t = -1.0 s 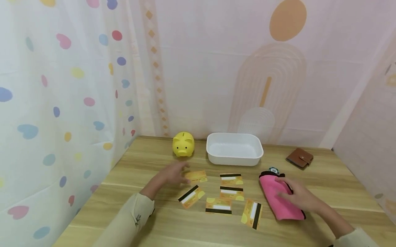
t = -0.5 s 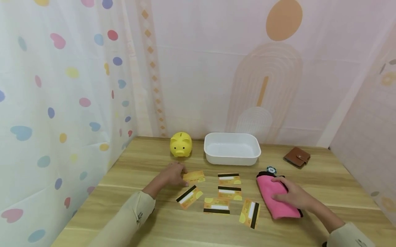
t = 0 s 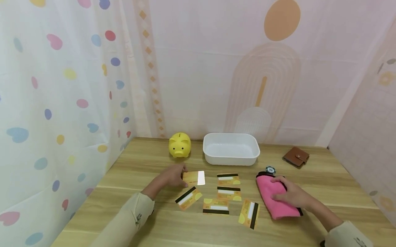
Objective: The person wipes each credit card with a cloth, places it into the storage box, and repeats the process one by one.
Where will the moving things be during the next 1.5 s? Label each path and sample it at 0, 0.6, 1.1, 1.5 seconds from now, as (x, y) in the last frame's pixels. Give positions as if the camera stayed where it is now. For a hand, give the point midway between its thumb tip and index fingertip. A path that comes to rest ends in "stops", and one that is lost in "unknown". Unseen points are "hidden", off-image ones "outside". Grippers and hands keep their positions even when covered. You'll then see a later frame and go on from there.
yellow-orange credit card: (194, 178) (194, 174) (197, 173) (208, 171)
left hand: (179, 178) (180, 172) (183, 170) (193, 168)
right hand: (260, 187) (259, 187) (256, 185) (257, 180)

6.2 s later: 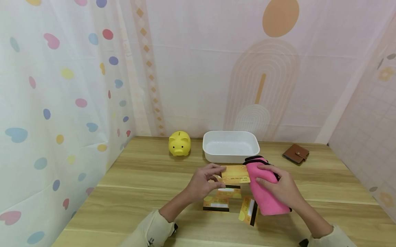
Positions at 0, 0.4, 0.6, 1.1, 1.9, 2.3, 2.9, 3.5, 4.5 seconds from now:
pink cloth with black trim: (267, 186) (265, 189) (264, 189) (265, 189) (267, 189) (263, 187) (250, 184) (244, 186) (255, 183)
yellow-orange credit card: (236, 174) (236, 175) (230, 172) (228, 172) (230, 166) (231, 167) (227, 171) hidden (232, 172)
left hand: (217, 176) (216, 174) (214, 170) (210, 168) (211, 169) (213, 171) (217, 173) stops
right hand: (247, 172) (246, 174) (245, 175) (247, 174) (249, 174) (246, 172) (234, 172) (228, 175) (241, 171)

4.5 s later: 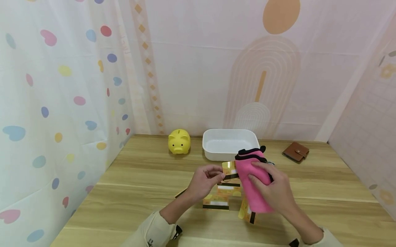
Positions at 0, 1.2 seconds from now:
pink cloth with black trim: (255, 181) (267, 183)
yellow-orange credit card: (231, 170) (228, 159)
left hand: (216, 174) (209, 162)
right hand: (241, 170) (250, 169)

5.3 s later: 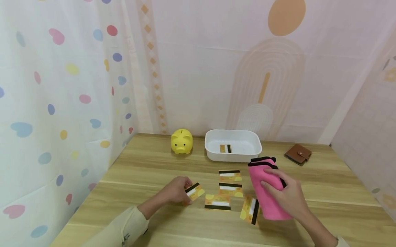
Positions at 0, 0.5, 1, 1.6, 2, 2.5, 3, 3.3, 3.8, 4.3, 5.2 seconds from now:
pink cloth with black trim: (270, 189) (271, 189) (269, 189) (269, 188) (269, 189) (268, 190) (263, 191) (261, 192) (255, 193) (250, 197) (248, 195)
yellow-orange credit card: (194, 193) (198, 186) (200, 187) (200, 187) (200, 187) (202, 183) (211, 178) (216, 176) (227, 179) (227, 183) (227, 185)
left hand: (184, 193) (184, 185) (183, 187) (182, 188) (182, 188) (184, 182) (193, 176) (199, 176) (208, 178) (217, 182) (220, 183)
right hand: (253, 176) (254, 175) (253, 175) (253, 175) (252, 176) (251, 177) (247, 178) (244, 178) (239, 179) (233, 184) (233, 184)

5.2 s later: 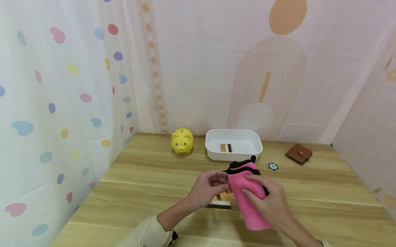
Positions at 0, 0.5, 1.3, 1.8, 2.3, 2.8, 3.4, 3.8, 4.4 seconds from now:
pink cloth with black trim: (249, 195) (254, 193) (262, 191) (268, 189) stops
yellow-orange credit card: (228, 184) (231, 184) (233, 181) (234, 177) (236, 177) (236, 178) (237, 179) (234, 176) (228, 169)
left hand: (221, 182) (218, 182) (216, 181) (213, 179) (213, 178) (211, 175) stops
right hand: (234, 183) (239, 181) (246, 178) (251, 176) stops

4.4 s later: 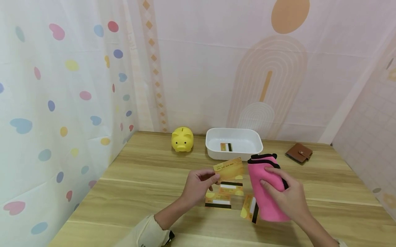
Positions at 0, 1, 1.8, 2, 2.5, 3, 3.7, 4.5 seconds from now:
pink cloth with black trim: (269, 188) (258, 192) (248, 193) (248, 193) (252, 190) (256, 189) (259, 185) (263, 187)
yellow-orange credit card: (228, 169) (232, 174) (227, 180) (227, 180) (231, 180) (232, 178) (233, 173) (220, 150)
left hand: (211, 176) (216, 177) (221, 180) (221, 180) (219, 180) (218, 179) (215, 177) (205, 154)
right hand: (252, 175) (243, 178) (232, 182) (233, 181) (237, 178) (240, 176) (244, 172) (247, 173)

